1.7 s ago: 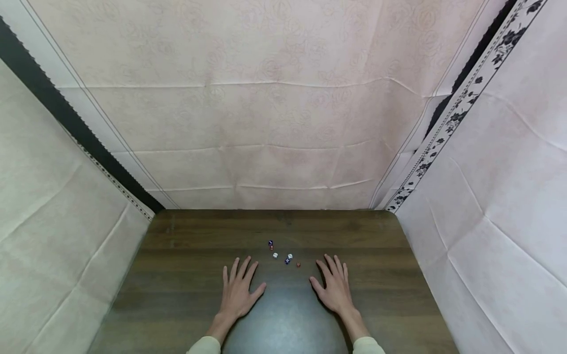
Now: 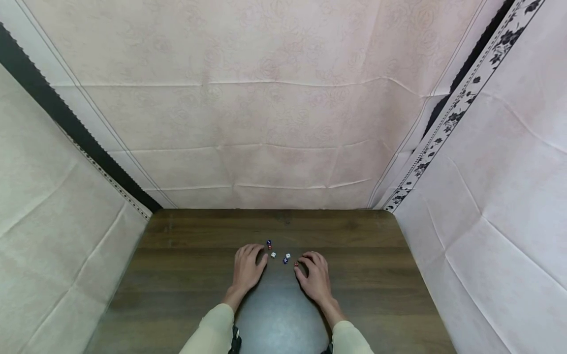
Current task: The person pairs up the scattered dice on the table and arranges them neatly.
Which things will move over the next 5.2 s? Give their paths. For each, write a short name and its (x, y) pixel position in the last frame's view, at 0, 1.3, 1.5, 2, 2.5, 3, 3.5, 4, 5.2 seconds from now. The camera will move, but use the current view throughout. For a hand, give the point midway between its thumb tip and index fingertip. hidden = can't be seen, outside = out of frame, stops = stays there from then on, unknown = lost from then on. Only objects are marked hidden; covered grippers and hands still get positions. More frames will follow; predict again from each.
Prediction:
small red die: (296, 264) (297, 264) (296, 264) (297, 264) (296, 268) (288, 279) (286, 283) stops
small red die: (270, 247) (271, 246) (271, 246) (270, 247) (269, 247) (269, 248) (268, 247) (269, 248) (270, 262)
left hand: (264, 251) (270, 247) (270, 247) (268, 248) (267, 248) (267, 248) (267, 248) (267, 248) (269, 263)
right hand: (295, 264) (294, 265) (294, 265) (295, 265) (294, 268) (287, 279) (284, 284) stops

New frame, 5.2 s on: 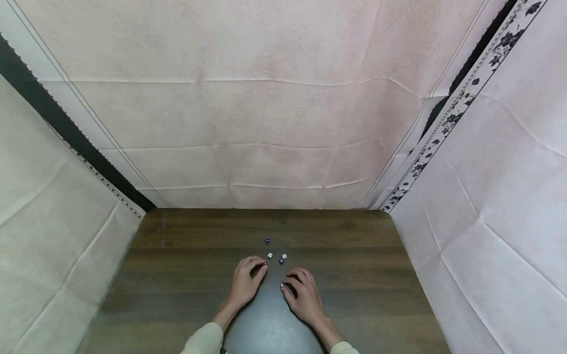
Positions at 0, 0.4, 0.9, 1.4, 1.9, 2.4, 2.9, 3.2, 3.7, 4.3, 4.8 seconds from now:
small red die: (267, 263) (274, 276) (277, 283) stops
left hand: (265, 264) (272, 277) (276, 284) stops

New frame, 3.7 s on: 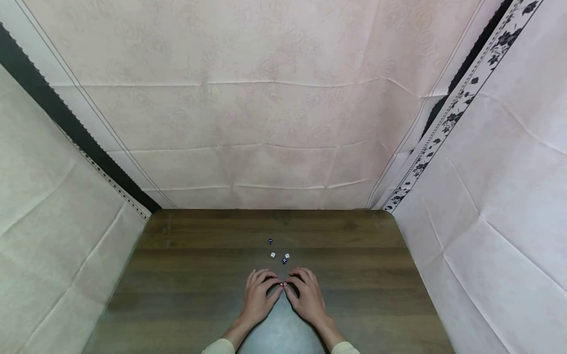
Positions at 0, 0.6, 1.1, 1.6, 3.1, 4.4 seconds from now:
right hand: (283, 284) (283, 285) (282, 286) (286, 281) (290, 255) (289, 257)

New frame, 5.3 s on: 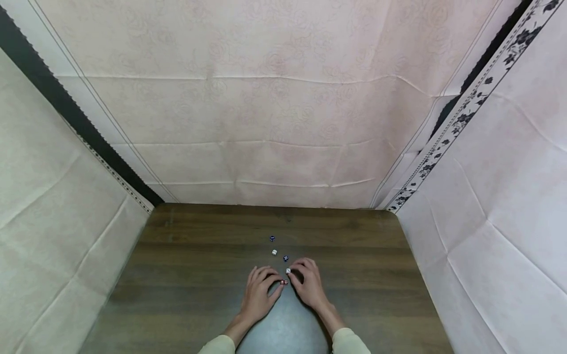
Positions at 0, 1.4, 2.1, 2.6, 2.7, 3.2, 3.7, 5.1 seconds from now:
white die: (274, 252) (274, 252) (274, 252) (274, 252) (274, 252) (275, 252) (275, 251) (276, 269)
left hand: (282, 283) (280, 281) (273, 268) (269, 259) (269, 258) (271, 253) (273, 253) (275, 271)

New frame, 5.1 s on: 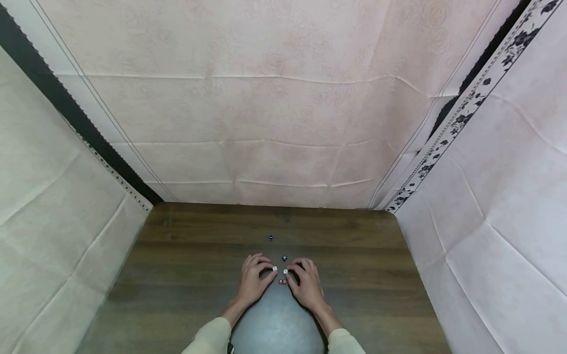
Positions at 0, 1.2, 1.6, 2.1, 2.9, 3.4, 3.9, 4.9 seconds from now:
right hand: (284, 272) (283, 273) (284, 273) (284, 273) (288, 270) (287, 263) stops

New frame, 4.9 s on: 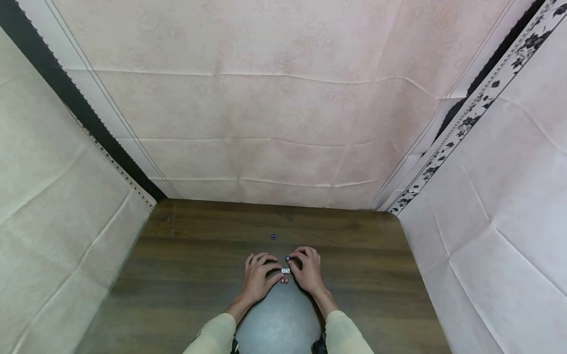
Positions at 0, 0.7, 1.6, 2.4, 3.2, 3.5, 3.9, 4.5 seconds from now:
left hand: (281, 272) (277, 272) (270, 254) (271, 236) (272, 237) (272, 237) (271, 237) (272, 243)

